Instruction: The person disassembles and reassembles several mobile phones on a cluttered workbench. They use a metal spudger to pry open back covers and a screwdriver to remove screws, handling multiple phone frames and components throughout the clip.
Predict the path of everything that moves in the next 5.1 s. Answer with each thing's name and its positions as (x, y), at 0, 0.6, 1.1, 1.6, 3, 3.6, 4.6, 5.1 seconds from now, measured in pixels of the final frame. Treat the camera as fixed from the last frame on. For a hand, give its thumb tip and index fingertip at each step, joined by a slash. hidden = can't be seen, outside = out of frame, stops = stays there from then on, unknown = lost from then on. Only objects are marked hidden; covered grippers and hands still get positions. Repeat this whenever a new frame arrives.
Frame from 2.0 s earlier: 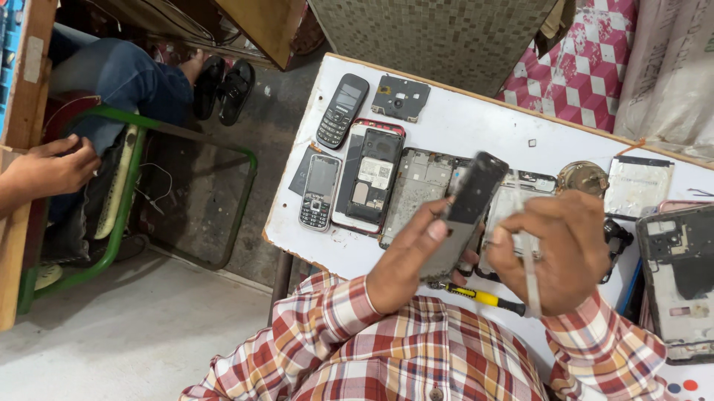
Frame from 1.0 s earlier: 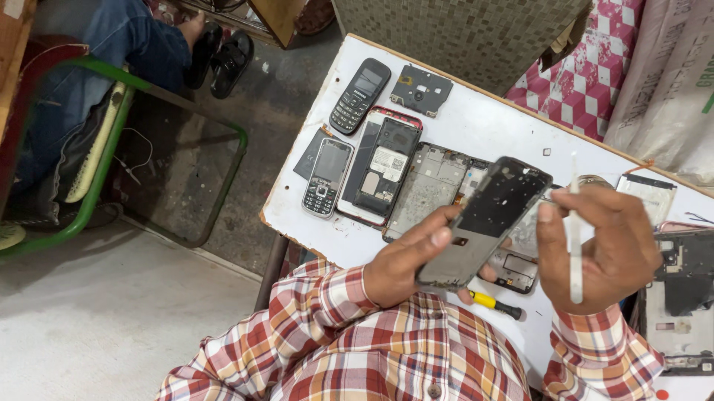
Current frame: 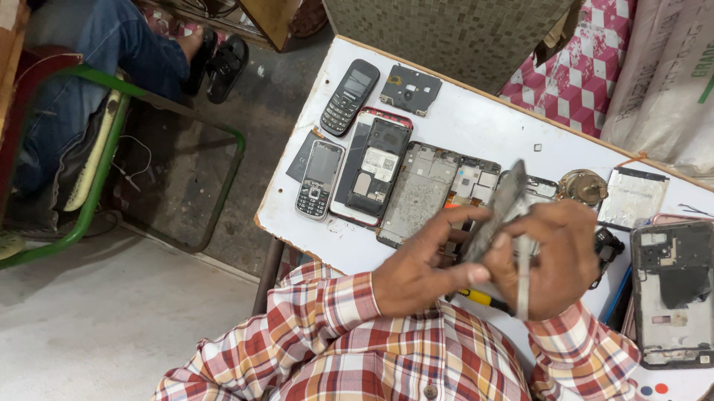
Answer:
gray phone midframe with black patch: (496, 217) (467, 218) (471, 228) (474, 230) (474, 226) (466, 227) stops
metal tweezers: (524, 251) (639, 212) (607, 208) (565, 218) (577, 232) (585, 233) stops
left hand: (476, 278)/(483, 215) (417, 199)/(478, 209) (420, 205)/(481, 214) (426, 211)/(488, 211) (437, 226)/(487, 212) (420, 206)/(480, 218) stops
right hand: (500, 230)/(520, 223) (625, 196)/(614, 185) (591, 191)/(586, 175) (553, 203)/(539, 190) (556, 211)/(559, 195) (562, 212)/(563, 201) stops

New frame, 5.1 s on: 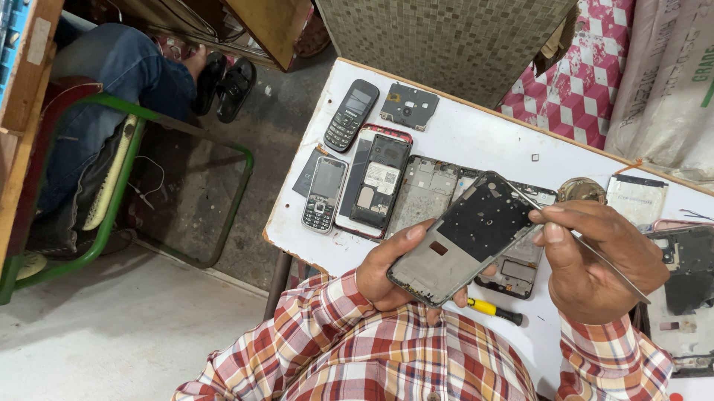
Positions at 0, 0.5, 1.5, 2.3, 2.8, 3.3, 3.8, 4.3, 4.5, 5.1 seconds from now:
gray phone midframe with black patch: (463, 237) (469, 243) (461, 238) (471, 242) (471, 239) (463, 217) (418, 181) (412, 182) (410, 182) (438, 217)
metal tweezers: (577, 239) (579, 241) (579, 243) (582, 245) (576, 244) (487, 320) (546, 251) (508, 271) (510, 271) (551, 245)
left hand: (417, 220)/(478, 227) (426, 231)/(478, 238) (417, 221)/(477, 227) (433, 237)/(483, 243) (431, 238)/(477, 239) (411, 200)/(463, 208) (374, 193)/(433, 183) (366, 204)/(419, 181) (365, 205)/(417, 177) (393, 219)/(447, 224)
right hand: (555, 220)/(554, 209) (556, 220)/(555, 206) (553, 220)/(553, 209) (558, 222)/(558, 212) (548, 221)/(551, 208) (438, 295)/(432, 277) (508, 236)/(512, 226) (471, 264)/(470, 251) (470, 262)/(471, 248) (505, 216)/(508, 207)

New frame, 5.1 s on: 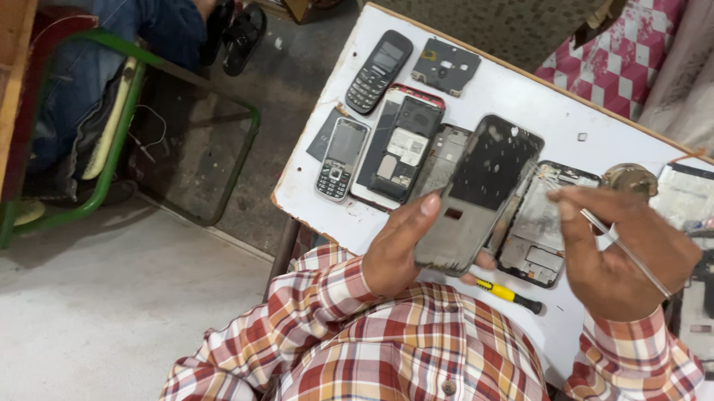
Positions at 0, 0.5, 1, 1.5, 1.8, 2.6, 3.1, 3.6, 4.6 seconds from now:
gray phone midframe with black patch: (479, 195) (479, 204) (506, 221) (477, 185) (497, 196) (545, 201) (511, 190) (508, 204) (496, 166)
metal tweezers: (608, 234) (604, 229) (609, 242) (621, 247) (605, 239) (594, 229) (589, 224) (587, 237) (566, 240)
left hand: (432, 194)/(485, 204) (430, 188)/(489, 205) (466, 210)/(505, 232) (432, 174)/(495, 190) (501, 248)/(474, 158) (489, 214)/(497, 212) (463, 206)/(472, 198) (460, 211)/(473, 197) (451, 199)/(468, 174)
right hand: (556, 198)/(561, 189) (576, 198)/(582, 190) (573, 204)/(579, 195) (598, 210)/(589, 204) (570, 212)/(572, 195) (562, 171)/(561, 175) (546, 198)/(547, 201) (542, 202)/(539, 206) (523, 213)/(521, 214)

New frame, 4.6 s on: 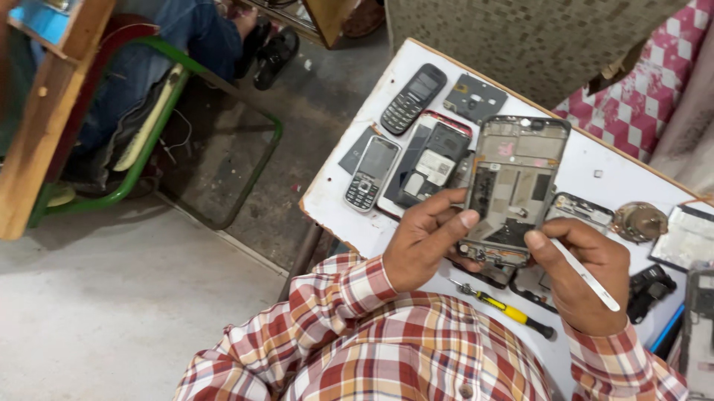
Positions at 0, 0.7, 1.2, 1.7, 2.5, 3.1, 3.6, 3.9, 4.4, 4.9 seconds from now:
gray phone midframe with black patch: (512, 189) (509, 192) (508, 190) (452, 150) (462, 159) (454, 147) (460, 152) (459, 150) (481, 167) (499, 188)
metal tweezers: (575, 265) (585, 275) (581, 273) (555, 274) (516, 257) (538, 262) (548, 257) (595, 275) (567, 259) (584, 266)
left hand: (469, 216)/(485, 195) (465, 216)/(485, 194) (462, 211)/(482, 192) (428, 182)/(442, 163) (434, 185)/(449, 177) (430, 185)/(445, 170) (436, 186)/(451, 174) (436, 187)/(449, 175) (453, 196)/(468, 183) (462, 199)/(484, 196)
right hand: (534, 236)/(532, 237) (539, 235)/(528, 240) (535, 233)/(526, 236) (536, 257)/(525, 246) (503, 256)/(499, 248) (521, 247)/(511, 235) (537, 245)/(518, 235) (573, 239)/(561, 237) (523, 237)/(526, 223) (541, 231)/(532, 240)

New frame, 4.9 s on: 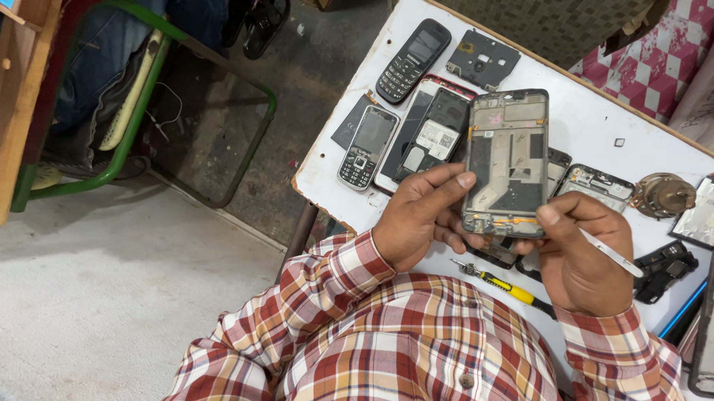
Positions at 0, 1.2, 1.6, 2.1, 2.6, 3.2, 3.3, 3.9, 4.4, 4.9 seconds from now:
gray phone midframe with black patch: (505, 163) (551, 155) (543, 156) (553, 150) (551, 137) (550, 140) (545, 139) (543, 144) outside outside
metal tweezers: (597, 245) (610, 245) (608, 244) (608, 246) (599, 246) (590, 249) (585, 247) (588, 249) outside outside
left hand: (465, 176)/(489, 172) (474, 196)/(488, 188) (474, 197)/(484, 190) (474, 199)/(483, 193) (472, 208)/(471, 190) (471, 211)/(479, 177) (469, 207)/(477, 174) (472, 204)/(477, 176) (472, 217)/(471, 189) (477, 246)/(480, 224)
right hand: (550, 209)/(540, 218) (562, 204)/(556, 219) (559, 204)/(552, 219) (562, 212)/(559, 225) (551, 213)/(550, 220) (540, 217)/(536, 213) (541, 216)/(535, 212) (544, 216)/(535, 214) outside outside

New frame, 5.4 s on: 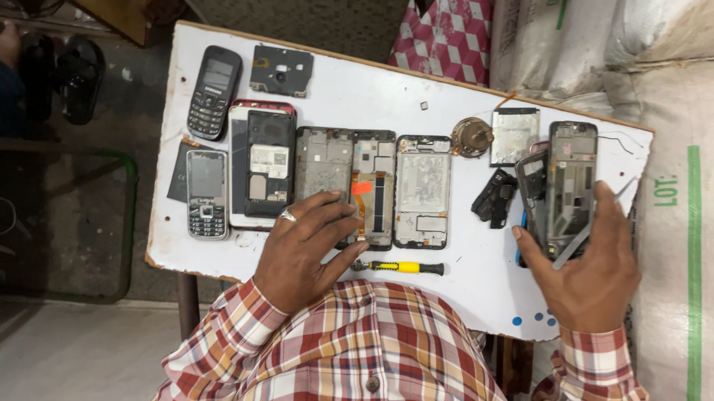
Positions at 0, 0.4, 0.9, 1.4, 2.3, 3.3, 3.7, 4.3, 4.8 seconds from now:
gray phone midframe with black patch: (571, 189) (648, 210) (632, 204) (663, 208) (653, 195) (614, 220) (568, 264) stops
metal tweezers: (589, 228) (611, 239) (639, 252) (667, 265) (681, 259) hidden hidden (437, 237) (437, 229)
dark phone housing with silver interior: (533, 195) (626, 222) (609, 232) (635, 222) (581, 267) stops
pink phone back cover: (538, 147) (610, 205) (596, 204) (551, 206) stops
phone screen with gray metal backing: (324, 178) (324, 178) (324, 178) (324, 178) (324, 178) (324, 178) (324, 178) (326, 184) (309, 183)
black backless phone with white label: (268, 163) (268, 163) (268, 163) (268, 163) (268, 163) (268, 163) (277, 160) (286, 161) (279, 163)
left hand: (361, 248)/(355, 223) (360, 246)/(354, 221) (362, 245)/(356, 220) (362, 244)/(356, 218) (362, 238)/(355, 213) (374, 253)/(370, 223) (362, 247)/(364, 218) (364, 245)/(341, 228) (340, 237)/(326, 231)
right hand: (523, 236)/(602, 191) (591, 242)/(625, 224) (592, 248)/(610, 221) (598, 246)/(660, 231) (630, 237)/(682, 213) (598, 249)/(628, 230) (551, 244)/(570, 228) (403, 228)/(405, 206) (401, 223)/(401, 196)

